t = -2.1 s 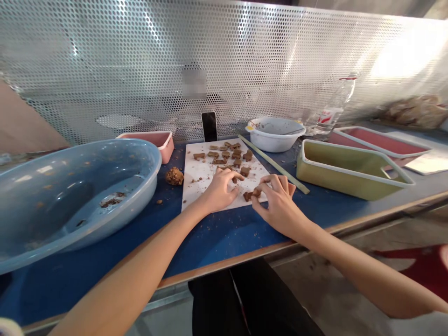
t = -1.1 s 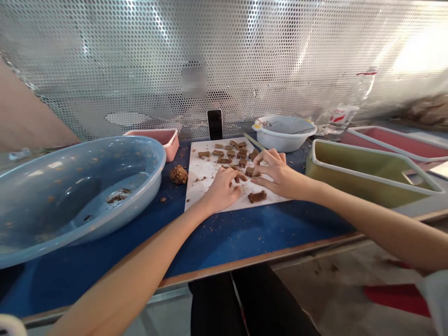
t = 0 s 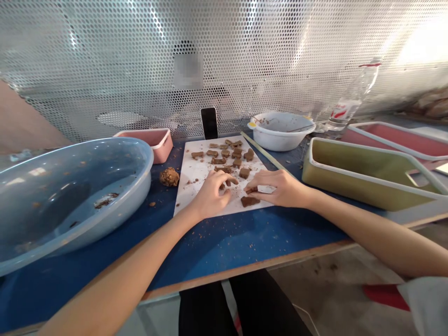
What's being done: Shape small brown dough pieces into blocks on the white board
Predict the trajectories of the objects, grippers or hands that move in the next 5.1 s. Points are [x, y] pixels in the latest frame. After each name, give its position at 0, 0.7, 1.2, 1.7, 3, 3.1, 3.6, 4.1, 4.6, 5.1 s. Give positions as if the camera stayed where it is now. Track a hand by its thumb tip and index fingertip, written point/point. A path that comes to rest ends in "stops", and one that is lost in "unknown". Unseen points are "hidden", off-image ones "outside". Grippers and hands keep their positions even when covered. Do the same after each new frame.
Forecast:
left hand: [227, 192]/[236, 187] [238, 200]/[241, 189] [242, 204]/[241, 196] [244, 206]/[244, 198] stops
right hand: [250, 195]/[245, 193] [251, 198]/[245, 197] [253, 197]/[242, 203] [249, 200]/[248, 201] [248, 203]/[246, 200] [248, 203]/[246, 200] [248, 203]/[246, 201] [250, 201]/[246, 199] stops

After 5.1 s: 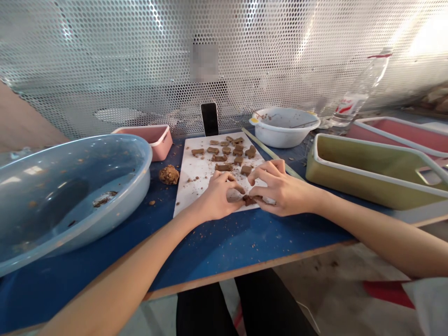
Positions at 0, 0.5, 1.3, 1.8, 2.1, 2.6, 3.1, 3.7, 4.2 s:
left hand: [248, 203]/[245, 197] [253, 207]/[248, 193] [251, 208]/[247, 190] [231, 190]/[243, 185] [224, 188]/[237, 184] [226, 189]/[238, 186] stops
right hand: [255, 197]/[251, 196] [259, 200]/[255, 202] [259, 196]/[252, 196] [259, 187]/[249, 190] [254, 201]/[250, 188] [254, 207]/[253, 198] stops

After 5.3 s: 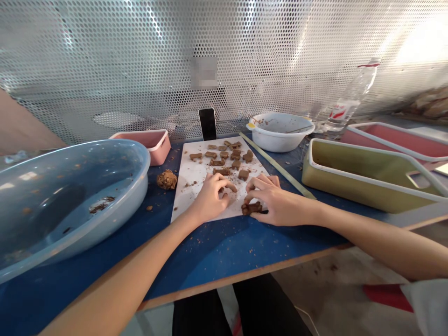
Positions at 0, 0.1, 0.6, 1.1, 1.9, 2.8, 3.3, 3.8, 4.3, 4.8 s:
left hand: [224, 196]/[236, 193] [224, 196]/[236, 193] [224, 196]/[236, 194] [226, 196]/[236, 194] [226, 196]/[236, 194] [225, 195]/[236, 193] [226, 193]/[235, 192] [249, 216]/[242, 201] [249, 222]/[244, 207] [248, 220]/[245, 209]
right hand: [251, 214]/[248, 208] [251, 216]/[249, 207] [252, 214]/[254, 207] [253, 215]/[255, 208] [253, 216]/[255, 210] [253, 213]/[252, 203] [253, 211]/[252, 210] [253, 214]/[250, 207] [257, 218]/[259, 205] [257, 218]/[260, 208]

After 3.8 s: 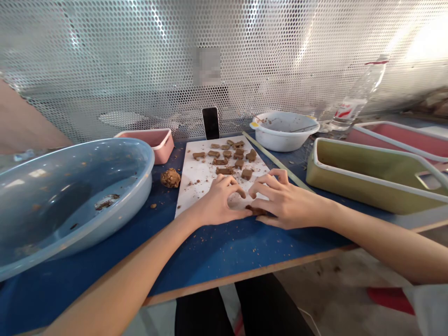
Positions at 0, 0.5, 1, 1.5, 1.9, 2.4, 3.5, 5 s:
dark brown oblong dough block: [255, 210] [256, 210] [256, 211] [256, 210] [257, 212] [257, 215] [256, 208] [248, 201]
left hand: [252, 215]/[245, 200] [252, 221]/[247, 206] [251, 219]/[248, 208] [250, 217]/[248, 209] [251, 219]/[248, 212] [251, 223]/[247, 214] [251, 218]/[248, 210] [248, 210]/[245, 199]
right hand: [256, 213]/[253, 206] [260, 217]/[263, 204] [260, 217]/[263, 207] [261, 216]/[265, 207] [261, 218]/[265, 209] [262, 220]/[265, 211] [258, 213]/[262, 205] [251, 208]/[247, 195]

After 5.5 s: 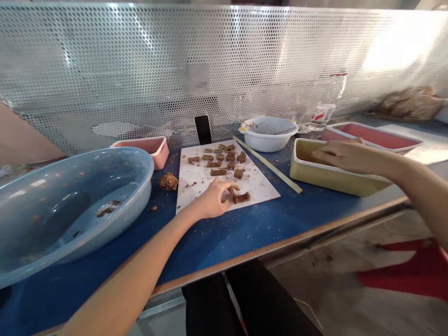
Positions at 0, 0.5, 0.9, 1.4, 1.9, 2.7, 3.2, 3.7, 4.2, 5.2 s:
left hand: [227, 203]/[239, 192] [224, 198]/[237, 191] [224, 194]/[236, 192] [220, 187]/[234, 186] [221, 187]/[234, 186] [225, 191]/[235, 189] [217, 192]/[232, 201] [216, 197]/[234, 206] [218, 197]/[236, 206] [216, 194]/[232, 200]

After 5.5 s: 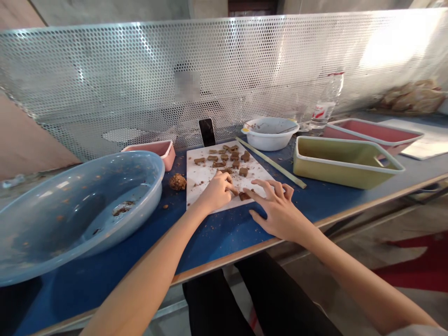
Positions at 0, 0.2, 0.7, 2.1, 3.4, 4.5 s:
right hand: [252, 208]/[245, 193] [253, 207]/[244, 194] [252, 208]/[247, 195] [248, 201]/[249, 195] stops

